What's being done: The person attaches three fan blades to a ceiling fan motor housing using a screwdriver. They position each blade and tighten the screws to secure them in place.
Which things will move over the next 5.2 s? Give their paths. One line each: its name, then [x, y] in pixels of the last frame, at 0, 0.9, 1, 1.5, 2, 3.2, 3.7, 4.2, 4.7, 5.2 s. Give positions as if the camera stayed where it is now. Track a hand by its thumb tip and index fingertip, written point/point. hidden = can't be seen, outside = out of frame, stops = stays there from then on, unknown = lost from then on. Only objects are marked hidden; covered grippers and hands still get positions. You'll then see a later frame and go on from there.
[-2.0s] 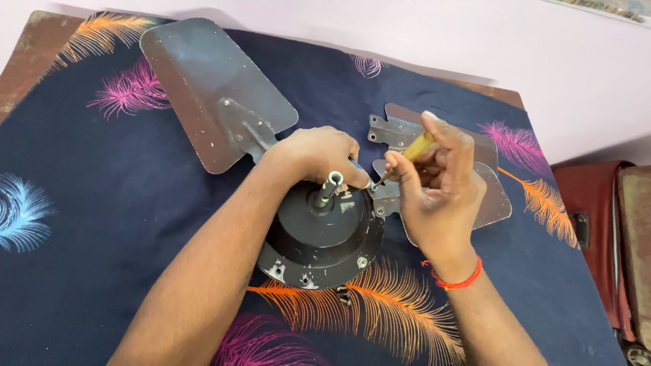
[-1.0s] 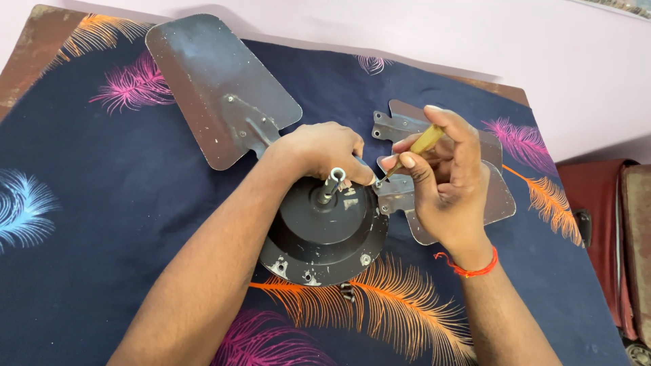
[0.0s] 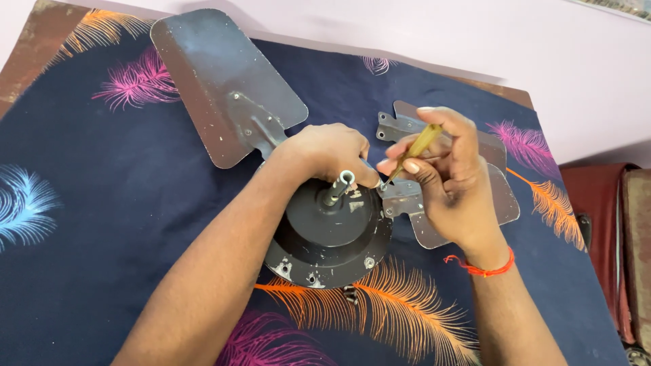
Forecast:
yellow-handled screwdriver: [417, 148] [420, 154] [420, 153] [424, 149] [418, 147] [436, 147] [425, 152] [422, 154] [417, 151] [422, 153]
right hand: [406, 160]/[422, 109] [410, 152]/[443, 120] [405, 154]/[441, 113] [410, 154]/[443, 117] [399, 153]/[430, 104] [420, 145]/[465, 107] [411, 157]/[445, 119] [409, 157]/[441, 120] [399, 154]/[433, 116] [406, 152]/[446, 116]

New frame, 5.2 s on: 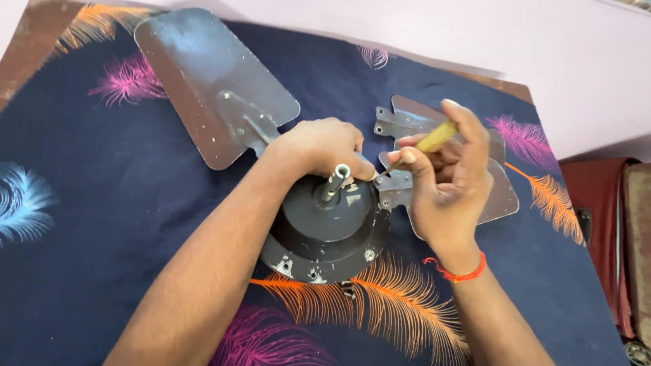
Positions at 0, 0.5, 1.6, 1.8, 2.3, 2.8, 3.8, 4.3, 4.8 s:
yellow-handled screwdriver: [423, 146] [419, 144] [416, 121] [409, 143] [399, 148] [406, 137] [388, 167] [381, 180] [387, 171]
right hand: [406, 146]/[447, 108] [413, 148]/[440, 106] [448, 79]/[414, 128] [424, 98]/[429, 142] [418, 97]/[422, 145] [432, 89]/[413, 138] [412, 184]/[405, 172] [426, 192]/[395, 161] [407, 171]/[398, 158]

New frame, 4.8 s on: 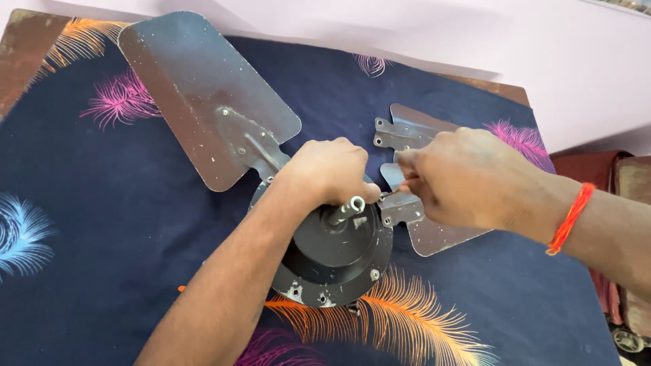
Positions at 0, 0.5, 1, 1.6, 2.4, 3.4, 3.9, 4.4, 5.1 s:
yellow-handled screwdriver: [399, 187] [405, 192] [449, 236] [379, 325] [410, 239] [409, 220] [411, 216] [402, 220] [413, 219]
brown metal fan blade: [209, 100] [205, 101] [224, 105] [225, 106] [225, 109] [225, 107] [227, 108] stops
left hand: [371, 195]/[345, 184] [370, 194]/[344, 186] [374, 194]/[356, 175] [375, 195]/[357, 167] [377, 196]/[357, 169] [374, 196]/[353, 178] stops
right hand: [420, 188]/[410, 173] [412, 188]/[431, 191] [442, 241]/[445, 226] [363, 322]/[365, 304] [408, 230]/[411, 206] [401, 225]/[398, 210] [401, 223]/[400, 208] [405, 223]/[403, 214] [409, 224]/[401, 209]

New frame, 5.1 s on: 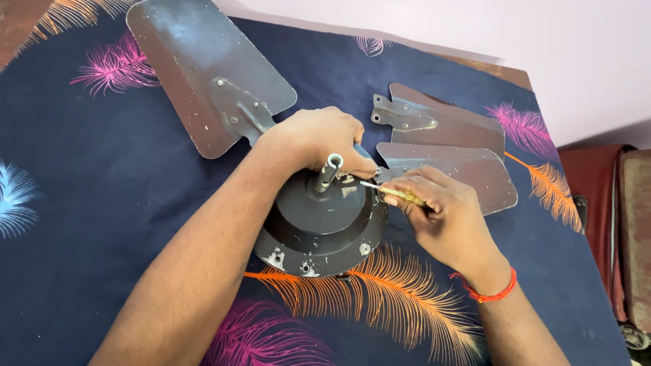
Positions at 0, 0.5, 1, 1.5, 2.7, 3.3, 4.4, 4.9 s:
yellow-handled screwdriver: [401, 194] [399, 193] [455, 162] [494, 167] [434, 165] [430, 165] [427, 164] [413, 171]
right hand: [397, 201]/[388, 184] [383, 205]/[391, 181] [456, 185]/[453, 145] [503, 161]/[565, 141] [424, 167]/[465, 146] [416, 165]/[474, 138] [413, 168]/[439, 131] [396, 174]/[422, 142]

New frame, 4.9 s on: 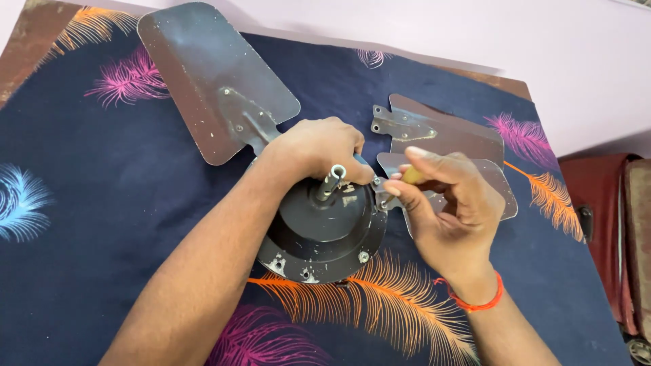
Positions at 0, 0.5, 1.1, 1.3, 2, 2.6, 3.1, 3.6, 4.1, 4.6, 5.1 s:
yellow-handled screwdriver: [409, 179] [434, 173] [407, 171] [412, 169] [416, 163] [420, 174] [422, 172] [407, 179] [418, 177] [413, 177] [436, 159]
left hand: [362, 178]/[346, 160] [362, 178]/[346, 161] [361, 181]/[350, 158] [363, 181]/[347, 161] [359, 187]/[338, 176] [359, 185]/[340, 175] stops
right hand: [393, 181]/[416, 151] [416, 168]/[461, 140] [404, 183]/[419, 138] [404, 177]/[426, 134] [403, 176]/[440, 132] [406, 175]/[447, 152] [407, 182]/[449, 154] [400, 188]/[422, 160] [409, 184]/[445, 162] [406, 179]/[437, 175] [433, 158]/[475, 153]

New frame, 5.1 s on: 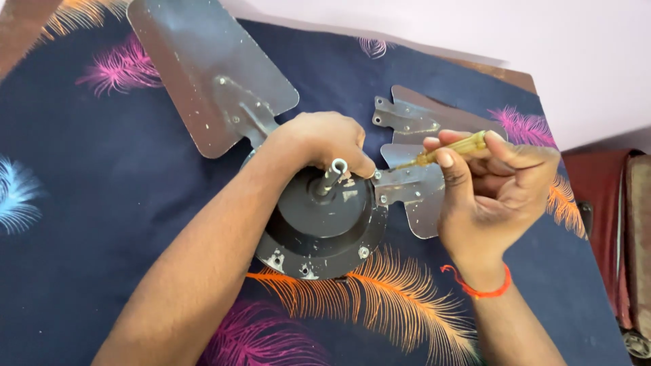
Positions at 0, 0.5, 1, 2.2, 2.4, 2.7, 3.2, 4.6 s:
yellow-handled screwdriver: [446, 153] [426, 147] [399, 137] [389, 164] [383, 170] [385, 168] [387, 164] [450, 167]
brown metal fan blade: [212, 70] [212, 69] [212, 72] [206, 74] [209, 72] [209, 68] [210, 67] [110, 128]
brown metal fan blade: [461, 190] [463, 191] [459, 192] [455, 199] [458, 198] [450, 199] [445, 198] [420, 105]
small silver screw: [384, 198] [384, 199] [383, 201] [382, 203] [383, 202] [380, 204] [379, 203] [364, 160]
left hand: [363, 172]/[345, 164] [364, 173]/[345, 164] [363, 177]/[340, 170] [364, 177]/[342, 168] [362, 176]/[341, 168] [363, 177]/[340, 168] [361, 179]/[338, 169] [335, 139]/[320, 130]
right hand: [443, 151]/[488, 147] [421, 146]/[458, 134] [390, 138]/[394, 101] [412, 170]/[401, 152] [423, 168]/[391, 153] [416, 179]/[392, 157] [403, 164]/[392, 146] [446, 173]/[457, 169]

